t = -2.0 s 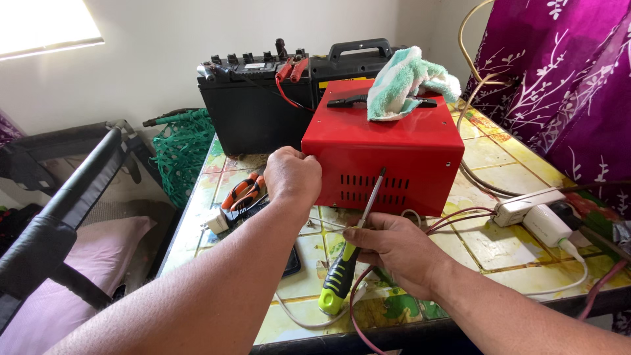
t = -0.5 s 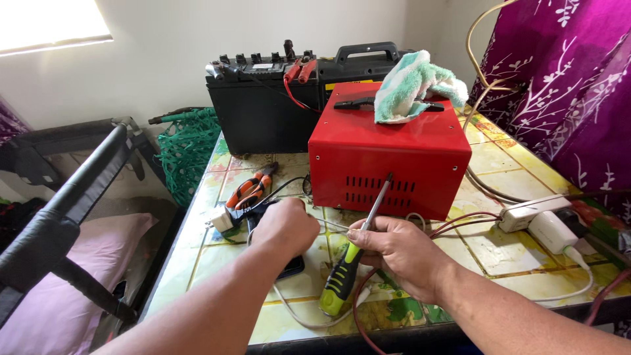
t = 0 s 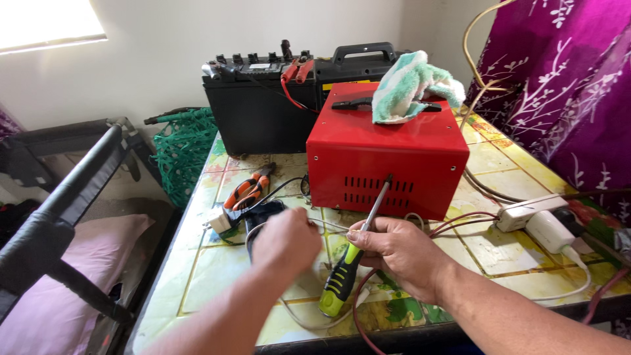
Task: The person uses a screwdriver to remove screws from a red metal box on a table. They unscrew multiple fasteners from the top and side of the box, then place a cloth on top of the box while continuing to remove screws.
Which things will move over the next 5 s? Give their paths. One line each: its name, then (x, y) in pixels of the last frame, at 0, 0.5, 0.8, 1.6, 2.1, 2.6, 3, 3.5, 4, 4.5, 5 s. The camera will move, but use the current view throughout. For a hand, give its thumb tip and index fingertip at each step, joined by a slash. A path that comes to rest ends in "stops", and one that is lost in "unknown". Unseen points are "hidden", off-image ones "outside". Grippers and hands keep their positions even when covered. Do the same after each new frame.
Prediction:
green and black screwdriver: (352, 254) (342, 251) (326, 259) (327, 259) (328, 259) (329, 259) (328, 260) (330, 257) (325, 255) (322, 261) (326, 261)
white charging cable: (333, 225) (333, 225) (333, 225) (333, 225) (333, 225) (333, 225) (333, 225) (333, 225) (350, 230) (341, 235) (297, 224)
left hand: (314, 230)/(308, 230) (350, 281)/(331, 268) (326, 277)/(313, 282) (328, 276)/(315, 277) (334, 276)/(317, 277) (336, 281)/(317, 277) (333, 265)/(340, 279) (337, 278)/(330, 274) (330, 261)/(333, 280) (330, 267)/(328, 277) (323, 256)/(328, 268)
right hand: (356, 231)/(348, 235) (339, 236)/(336, 251) (331, 246)/(325, 260) (332, 244)/(327, 261) (332, 243)/(326, 260) (331, 250)/(326, 259) (329, 248)/(331, 257) (344, 238)/(340, 243) (420, 202)/(431, 212) (362, 228)/(368, 218) (344, 248)/(348, 240)

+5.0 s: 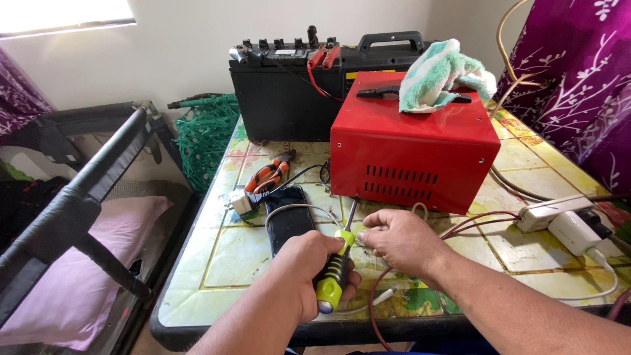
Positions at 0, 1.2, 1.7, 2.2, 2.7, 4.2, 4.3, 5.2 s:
left hand: (339, 241)/(344, 253) (338, 237)/(349, 248) (365, 255)/(349, 256) (343, 250)/(351, 255) (341, 236)/(350, 246) (353, 247)/(349, 251) (345, 245)/(353, 251) (354, 245)/(350, 249)
right hand: (360, 234)/(363, 227) (355, 221)/(348, 231) (352, 233)/(349, 229) (347, 230)/(344, 235) (349, 225)/(345, 233) (339, 228)/(344, 235) stops

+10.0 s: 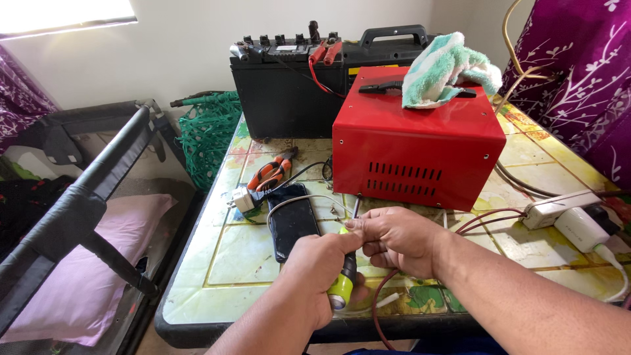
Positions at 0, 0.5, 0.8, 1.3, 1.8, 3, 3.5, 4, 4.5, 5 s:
green and black screwdriver: (348, 247) (343, 245) (341, 245) (337, 260) (318, 250) (427, 256) (422, 260) (414, 250) (409, 248) (412, 253)
red metal box: (417, 136) (417, 136) (417, 136) (417, 136) (417, 136) (417, 136) (417, 136) (411, 137) (403, 133) (405, 133)
small metal screw: (360, 196) (359, 196) (363, 196) (360, 198) (335, 194) (338, 221) stops
left hand: (356, 236)/(355, 249) (345, 243)/(344, 253) (342, 243)/(338, 254) (337, 262)/(336, 269) (321, 249)/(320, 256) (430, 264)/(433, 275) (427, 265)/(424, 273) (418, 251)/(417, 262) (412, 248)/(414, 259) (417, 257)/(421, 269)
right hand: (348, 222)/(349, 233) (375, 203)/(374, 209) (370, 201)/(365, 205) (366, 195)/(362, 201) (336, 215)/(337, 192) (438, 224)/(432, 229) (443, 217)/(446, 213) (441, 210)/(443, 199) (445, 214)/(441, 203) (433, 218)/(434, 214)

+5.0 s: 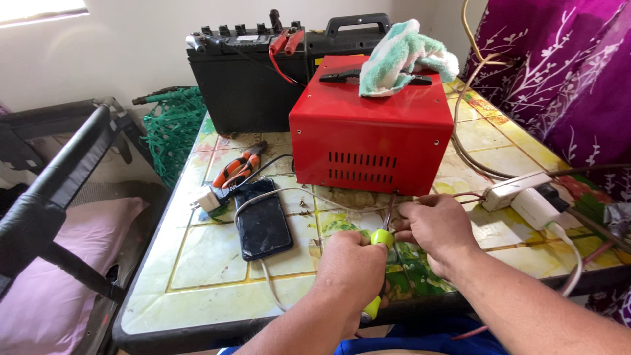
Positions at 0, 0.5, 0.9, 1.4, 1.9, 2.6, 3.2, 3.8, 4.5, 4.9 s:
green and black screwdriver: (381, 243) (383, 245) (383, 245) (392, 254) (387, 240) (375, 235) (350, 244) (338, 249) stops
red metal box: (372, 124) (372, 124) (372, 124) (372, 124) (372, 124) (372, 128) (365, 128) (360, 132) stops
left hand: (385, 246)/(389, 257) (384, 252)/(388, 261) (383, 253)/(388, 260) (388, 234)/(400, 246) (396, 244)/(392, 257) (381, 246)/(378, 254) (360, 254)/(357, 260) (343, 263)/(342, 267) (337, 275)/(342, 283) (335, 271)/(342, 277)
right hand: (402, 208)/(404, 204) (390, 212)/(385, 219) (390, 214)/(386, 221) (396, 214)/(386, 223) (393, 211)/(388, 218) (426, 161)/(445, 163) (413, 168)/(430, 182) (405, 181)/(418, 192) (402, 195)/(414, 214) (404, 186)/(419, 207)

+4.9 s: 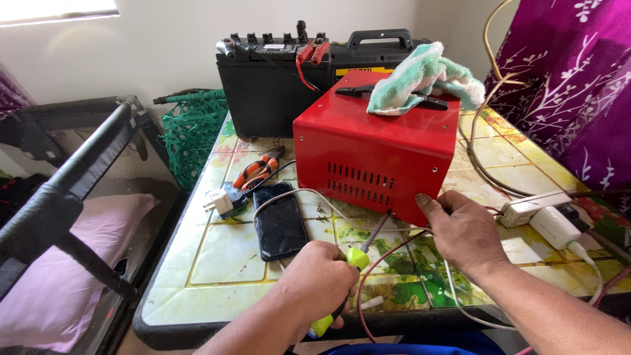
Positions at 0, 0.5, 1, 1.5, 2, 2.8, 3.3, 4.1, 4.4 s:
green and black screwdriver: (356, 260) (365, 243) (363, 230) (370, 232) (368, 240) stops
small metal screw: (392, 213) (392, 213) (392, 213) (392, 213) (397, 190) stops
left hand: (350, 279)/(356, 286) (362, 249)/(367, 259) (356, 224)/(373, 229) (362, 227)/(376, 233) (362, 237)/(376, 239) (371, 265)/(372, 240) (373, 264)/(376, 246) (370, 266)/(372, 243) (367, 251)/(376, 245)
right hand: (420, 197)/(434, 220) (431, 177)/(439, 205) (428, 162)/(431, 191) (431, 158)/(433, 187) stops

